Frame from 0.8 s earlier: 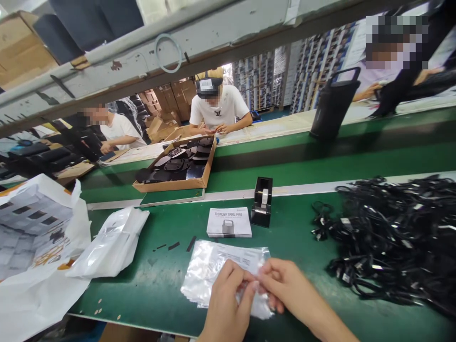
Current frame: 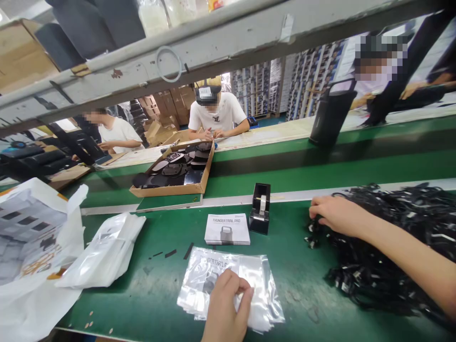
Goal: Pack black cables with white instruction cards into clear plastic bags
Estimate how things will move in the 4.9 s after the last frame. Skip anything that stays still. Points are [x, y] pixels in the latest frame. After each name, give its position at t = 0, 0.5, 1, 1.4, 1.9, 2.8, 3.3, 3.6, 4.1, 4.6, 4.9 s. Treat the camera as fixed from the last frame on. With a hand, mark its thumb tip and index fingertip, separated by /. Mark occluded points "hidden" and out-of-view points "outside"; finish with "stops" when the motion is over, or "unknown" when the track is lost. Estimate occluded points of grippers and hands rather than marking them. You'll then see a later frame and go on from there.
white instruction card: [222, 276] [222, 276] [222, 278] [223, 285] [226, 281] [228, 302] [242, 296] [247, 293] [245, 297] stops
clear plastic bag: [229, 283] [229, 284] [229, 284] [226, 290] [226, 288] [227, 304] [245, 295] [250, 287] [246, 293] stops
coiled black cable: hidden [310, 230] [259, 285] [250, 299] [241, 278] [228, 328] [240, 302] [244, 297] [241, 305] stops
coiled black cable: [317, 234] [297, 236] stops
left hand: [246, 287]/[250, 298] [246, 288]/[250, 297] [238, 280]/[241, 290] [236, 280]/[238, 291] [242, 289]/[245, 295] [207, 304]/[232, 248] [241, 279]/[222, 245] [247, 283]/[226, 244] [237, 279]/[220, 246] [243, 279]/[240, 268] [241, 274]/[242, 276]
right hand: [321, 218]/[314, 222] [306, 224]/[294, 230] [269, 288]/[258, 293] [271, 298]/[258, 304] [251, 281]/[252, 286] [226, 294]/[228, 311] [265, 286]/[266, 282] [259, 281]/[263, 288] [240, 288]/[248, 282] [230, 283]/[237, 279] [233, 281]/[240, 281]

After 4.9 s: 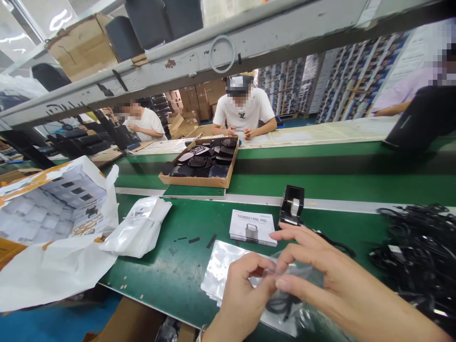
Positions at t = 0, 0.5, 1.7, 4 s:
white instruction card: [283, 296] [277, 282] [273, 275] hidden
clear plastic bag: [286, 294] [282, 282] [278, 282] hidden
coiled black cable: [282, 303] [278, 289] [277, 284] hidden
left hand: [280, 272]/[279, 274] [264, 252]/[262, 257] [263, 254]/[257, 266] [190, 304]/[194, 279]
right hand: [276, 277]/[279, 279] [303, 266]/[297, 234] [291, 210]/[292, 218] [298, 294]/[295, 263]

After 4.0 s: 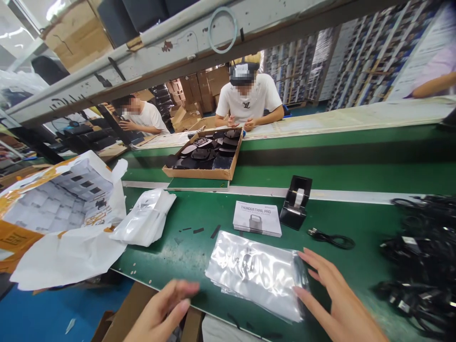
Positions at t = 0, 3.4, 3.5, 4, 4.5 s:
clear plastic bag: [256, 274] [256, 274] [256, 274] [256, 274] [281, 289]
left hand: [194, 289]/[198, 267] [281, 317]/[264, 265] [283, 315]/[266, 268] [283, 311]/[267, 268] [251, 271]/[246, 246]
right hand: [302, 283]/[299, 253] [350, 255]/[352, 231] [317, 254]/[311, 236] [263, 227]/[266, 224] [262, 224]/[266, 227]

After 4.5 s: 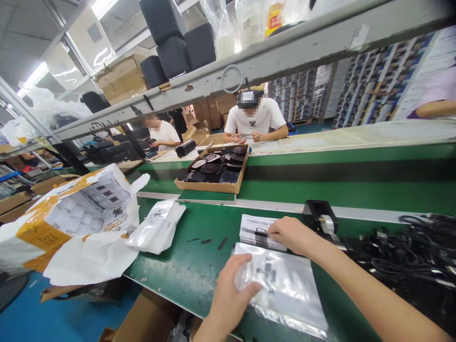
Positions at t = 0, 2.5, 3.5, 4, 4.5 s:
white instruction card: [262, 233] hidden hidden [335, 314] [318, 287]
clear plastic bag: [279, 283] [268, 280] [262, 275] [263, 278] [269, 276]
left hand: [257, 279]/[252, 257] [282, 281]/[291, 295] [289, 289]/[294, 295] [291, 298]/[294, 298] [282, 279]/[290, 283]

